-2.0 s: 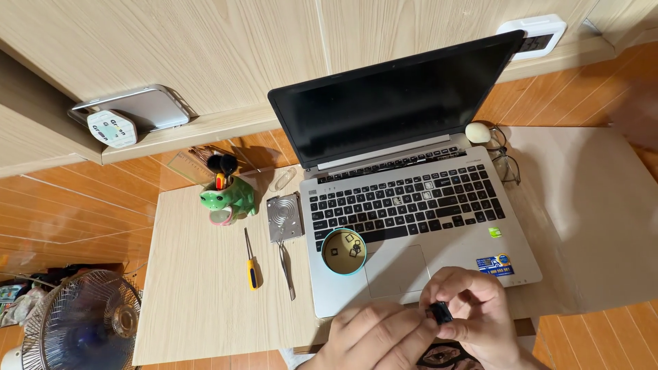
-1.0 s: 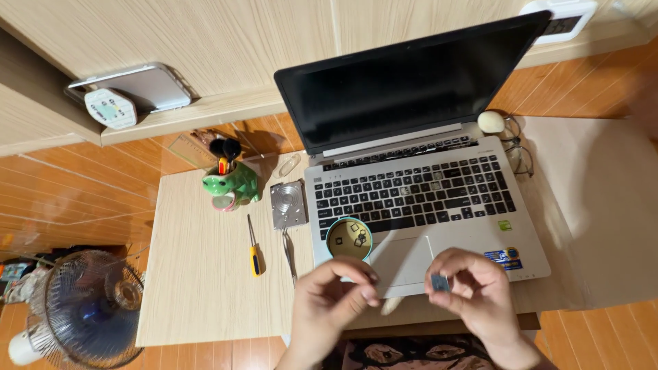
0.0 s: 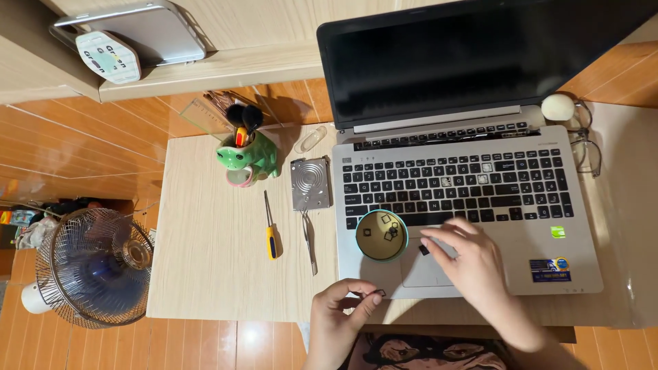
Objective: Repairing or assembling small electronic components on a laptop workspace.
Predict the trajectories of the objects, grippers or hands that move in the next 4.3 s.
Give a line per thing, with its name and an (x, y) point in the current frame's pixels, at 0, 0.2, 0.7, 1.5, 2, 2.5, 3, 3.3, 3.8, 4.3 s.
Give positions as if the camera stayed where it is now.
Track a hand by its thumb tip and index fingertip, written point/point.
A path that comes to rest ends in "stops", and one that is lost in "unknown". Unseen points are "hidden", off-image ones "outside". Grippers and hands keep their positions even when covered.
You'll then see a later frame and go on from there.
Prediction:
small black key hinge clip: (380, 293) (378, 294) (367, 294) (371, 294) (413, 276) (492, 303) (539, 328) (519, 306) (517, 303) (511, 306)
small black key hinge frame: hidden hidden hidden hidden (424, 278) (476, 284) (499, 303) (495, 291) (501, 296) (503, 309)
left hand: (378, 297)/(374, 291) (376, 298)/(372, 292) (365, 297)/(361, 292) (369, 297)/(367, 292) (407, 281)/(408, 270) (484, 306)/(489, 297) (528, 332)/(530, 321) (512, 309)/(510, 304) (507, 305)/(505, 302) (502, 308)/(504, 304)
right hand: (426, 243)/(427, 233) (405, 230)/(402, 226) (404, 214)/(408, 211) (401, 230)/(404, 235) (430, 287)/(428, 280) (481, 293)/(483, 289) (500, 311)/(509, 304) (503, 303)/(506, 271) (512, 308)/(515, 293) (511, 327)/(509, 292)

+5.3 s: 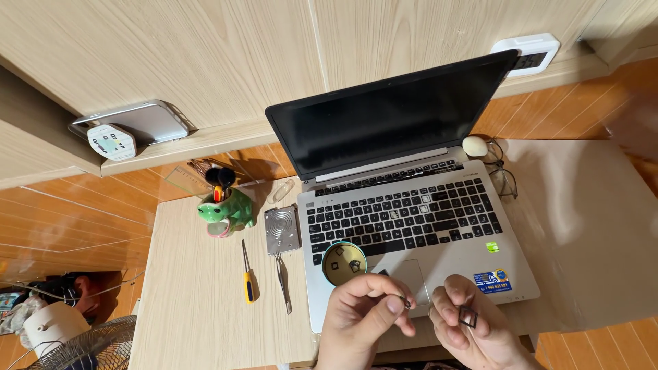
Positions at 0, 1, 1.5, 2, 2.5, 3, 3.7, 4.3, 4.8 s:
small black key hinge clip: (406, 303) (447, 325) (436, 313) (428, 309) (426, 291) (425, 283) (419, 297) stops
small black key hinge frame: (468, 317) (448, 325) (437, 314) (430, 311) (430, 291) (429, 283) (424, 293) (424, 298) (427, 299)
left hand: (397, 298)/(401, 300) (439, 330)/(440, 315) (426, 315)/(427, 301) (419, 313)/(417, 298) (426, 302)/(422, 287) (425, 292)/(417, 281) (411, 301)/(410, 296) (412, 303)/(409, 297) (418, 304)/(403, 299)
right hand: (483, 326)/(459, 303) (456, 330)/(442, 315) (447, 318)/(434, 305) (439, 315)/(430, 304) (437, 297)/(433, 289) (436, 293)/(432, 280) (437, 297)/(428, 286) (432, 307)/(423, 296) (433, 303)/(428, 294)

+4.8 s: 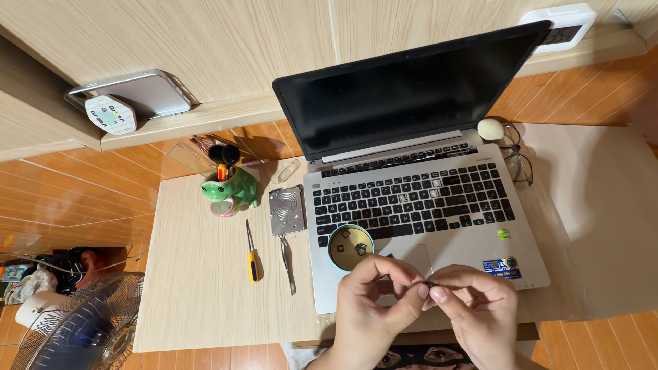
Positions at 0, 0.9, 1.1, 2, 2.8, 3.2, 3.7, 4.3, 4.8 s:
small black key hinge clip: (429, 285) (441, 290) (447, 289) (447, 282) (449, 275) (442, 278) (439, 286) (430, 274) (442, 298)
small black key hinge frame: (433, 285) (443, 291) (449, 289) (449, 282) (452, 275) (444, 278) (440, 286) (431, 274) (443, 298)
left hand: (424, 289)/(409, 283) (435, 295)/(419, 290) (439, 294)/(420, 289) (439, 283)/(411, 284) (432, 285)/(441, 273) (436, 287)/(437, 282) (437, 293)/(435, 286) (422, 273)/(418, 269) (425, 297)/(435, 296)
right hand: (439, 289)/(434, 280) (458, 282)/(447, 286) (461, 277)/(455, 289) (466, 277)/(459, 290) (459, 279)/(457, 277) (451, 279)/(450, 273) (448, 284)/(450, 285) (436, 276)/(444, 268) (454, 298)/(457, 303)

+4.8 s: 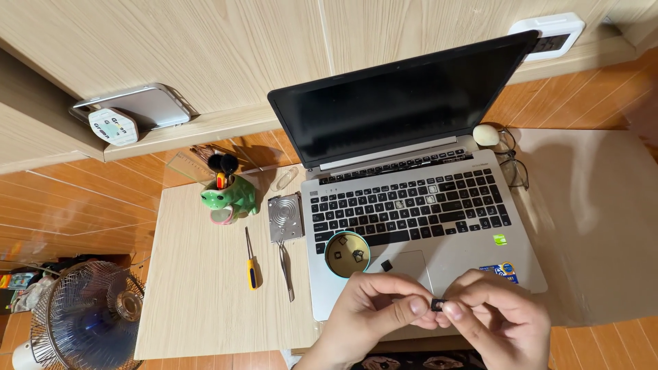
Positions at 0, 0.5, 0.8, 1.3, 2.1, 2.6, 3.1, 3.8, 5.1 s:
black keycap: (387, 265) (387, 265) (387, 265) (387, 265) hidden hidden (385, 262) (410, 280) (428, 317)
small black key hinge clip: (437, 304) (436, 309) (436, 306) (432, 308) (403, 277) (395, 274) (354, 267) (400, 280) (412, 309)
small black key hinge frame: (438, 304) (437, 309) (438, 308) (433, 309) (404, 277) (396, 274) (354, 267) (400, 280) (412, 309)
left hand: (420, 304)/(431, 303) (426, 314)/(426, 310) (424, 310)/(422, 309) (424, 311)/(419, 310) (404, 284)/(389, 279) (395, 282)/(391, 270) (352, 272)/(349, 260) (394, 284)/(390, 272) (398, 308)/(395, 299)
right hand: (450, 304)/(452, 309) (449, 309)/(451, 312) (454, 308)/(447, 307) (441, 307)/(436, 299) (411, 281)/(417, 272) (404, 278)/(403, 271) (386, 270)/(389, 257) (414, 291)/(412, 275) (426, 332)/(431, 298)

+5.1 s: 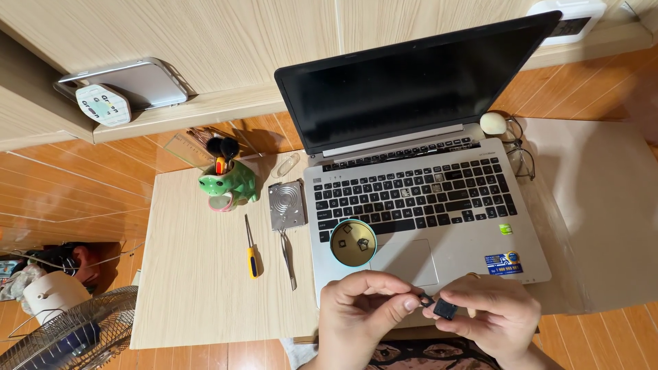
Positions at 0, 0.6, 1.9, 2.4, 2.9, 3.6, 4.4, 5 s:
black keycap: (445, 308) (444, 306) (445, 300) (430, 297) (434, 295) (432, 290) (428, 288) (428, 284)
left hand: (411, 299)/(408, 290) (418, 303)/(409, 296) (440, 321)/(430, 313) (425, 307)/(422, 284) (416, 297)/(420, 292) (425, 298)/(418, 285) (420, 297)/(416, 285) (416, 289)/(421, 278)
right hand: (439, 323)/(445, 289) (433, 312)/(450, 285) (445, 306)/(457, 287) (441, 305)/(436, 295) (442, 299)/(441, 294) (450, 292)/(440, 296) (441, 294)/(434, 285) (442, 287)/(436, 283)

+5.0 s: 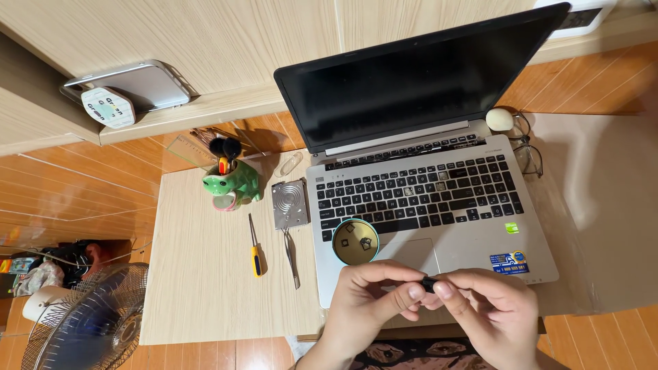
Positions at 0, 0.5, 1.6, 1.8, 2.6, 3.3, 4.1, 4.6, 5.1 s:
black keycap: (429, 284) (424, 284) (436, 297) (439, 303) (438, 300) (435, 303) (443, 309) (441, 313) (439, 316)
left hand: (417, 289)/(422, 277) (415, 285)/(416, 284) (430, 313)/(435, 284) (435, 325)/(439, 297) (437, 317)/(430, 299) (419, 345)/(432, 315) (422, 335)/(437, 314) (426, 331)/(440, 325) (423, 329)/(437, 324)
right hand: (443, 286)/(437, 282) (434, 290)/(431, 280) (454, 295)/(444, 292) (456, 300)/(444, 305) (451, 298)/(437, 284) (454, 302)/(441, 287) (457, 305)/(446, 293) (455, 315)/(446, 302) (454, 319)/(448, 308)

